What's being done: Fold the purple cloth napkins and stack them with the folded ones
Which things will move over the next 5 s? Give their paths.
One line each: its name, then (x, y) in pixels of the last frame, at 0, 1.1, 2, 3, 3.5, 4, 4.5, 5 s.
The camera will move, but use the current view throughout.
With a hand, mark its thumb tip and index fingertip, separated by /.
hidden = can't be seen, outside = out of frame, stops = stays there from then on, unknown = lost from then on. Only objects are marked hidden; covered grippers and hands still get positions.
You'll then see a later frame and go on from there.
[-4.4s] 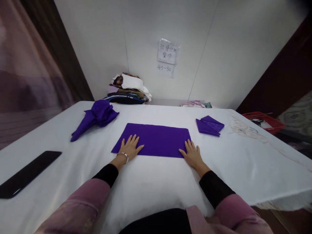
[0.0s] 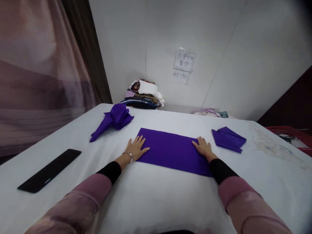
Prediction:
right hand: (194, 141)/(199, 137) (196, 160)/(202, 151) (196, 162)/(198, 154) (159, 138)/(163, 133) (193, 142)/(197, 138) stops

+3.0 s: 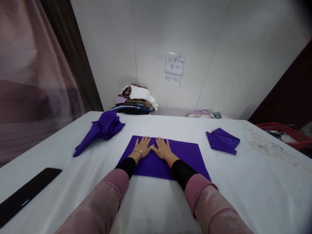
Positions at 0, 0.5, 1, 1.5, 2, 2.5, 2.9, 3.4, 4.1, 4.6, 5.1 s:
purple cloth napkin: (165, 157) (165, 157) (165, 157) (165, 157) (165, 157) (165, 157) (165, 157) (165, 159) (157, 173) (158, 173) (177, 163)
left hand: (153, 145)/(151, 139) (153, 145)/(151, 138) (180, 153)/(175, 144) (139, 138)/(135, 134) (140, 161)/(138, 150) unknown
right hand: (152, 146)/(157, 139) (187, 147)/(192, 142) (188, 148)/(192, 143) (187, 148)/(192, 143) (186, 147)/(191, 142) (157, 167)/(163, 153) (207, 178)/(210, 166) (208, 181)/(205, 169) (210, 177)/(202, 171) (189, 180)/(185, 169) (188, 157)/(180, 157)

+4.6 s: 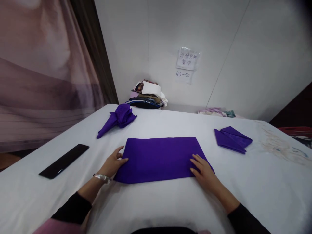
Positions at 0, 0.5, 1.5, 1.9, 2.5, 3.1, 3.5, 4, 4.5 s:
purple cloth napkin: (163, 159) (181, 152) (188, 155) stops
left hand: (130, 157)/(125, 146) (189, 145)/(187, 129) (179, 171)/(179, 158) (179, 173)/(179, 159) (179, 164)/(179, 153) (175, 149)/(172, 140) (173, 148)/(172, 140) (174, 147)/(172, 140) (178, 159)/(178, 151)
right hand: (191, 169)/(188, 160) (191, 147)/(184, 147) (202, 153)/(202, 145) (201, 152)/(202, 142) (198, 159)/(197, 148) (183, 173)/(183, 158) (164, 185)/(164, 162) unknown

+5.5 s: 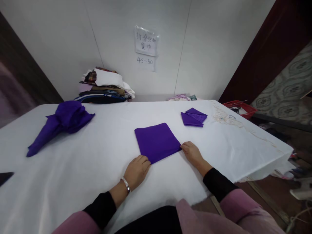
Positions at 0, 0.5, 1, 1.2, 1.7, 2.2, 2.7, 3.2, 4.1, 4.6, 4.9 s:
left hand: (150, 164)/(150, 167) (156, 162)/(158, 153) (161, 167)/(158, 150) (162, 167)/(157, 151) (162, 168)/(160, 150) (162, 169)/(158, 151) (149, 140)/(143, 133) (156, 161)/(153, 146) (161, 180)/(156, 157) stops
right hand: (183, 147)/(179, 147) (158, 158)/(155, 147) (160, 157)/(162, 144) (173, 154)/(174, 142) (147, 157)/(146, 143) (166, 149)/(167, 139) (165, 149)/(167, 139) (167, 149)/(168, 139) (123, 142)/(122, 132) (122, 125)/(126, 119) (132, 123)/(132, 120)

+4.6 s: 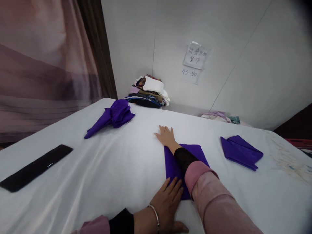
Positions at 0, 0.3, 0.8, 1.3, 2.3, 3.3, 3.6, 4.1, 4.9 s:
left hand: outside/(185, 188) (188, 233)/(185, 188) (173, 156)/(171, 146) (177, 158)/(169, 146) unknown
right hand: (156, 133)/(160, 126) (167, 135)/(166, 130) (171, 151)/(173, 142) (193, 146)/(197, 141) outside/(165, 192) outside/(166, 206) (195, 202)/(190, 186) (218, 208)/(217, 185) (153, 161)/(154, 146)

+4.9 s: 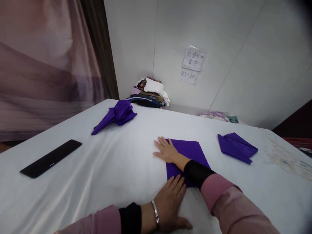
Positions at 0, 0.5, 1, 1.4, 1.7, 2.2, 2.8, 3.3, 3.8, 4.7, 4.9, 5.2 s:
purple cloth napkin: (186, 162) (186, 162) (186, 162) (186, 161) (177, 161) (167, 170) (170, 185) (167, 186) (165, 178) (161, 177) stops
left hand: (194, 231)/(188, 185) (185, 213)/(190, 188) (189, 218)/(188, 184) (174, 181)/(176, 183) (151, 159)/(152, 161) (155, 179)/(158, 171) (178, 223)/(186, 199) (173, 201)/(179, 202) (158, 184)/(159, 170) (134, 200)/(138, 182) stops
right hand: (154, 154)/(155, 142) (157, 130)/(160, 124) (187, 136)/(185, 134) (191, 143)/(192, 140) (195, 154)/(193, 152) (197, 177)/(198, 176) (197, 215)/(196, 207) (198, 209)/(198, 179) (173, 169)/(174, 168) (166, 158)/(164, 151) stops

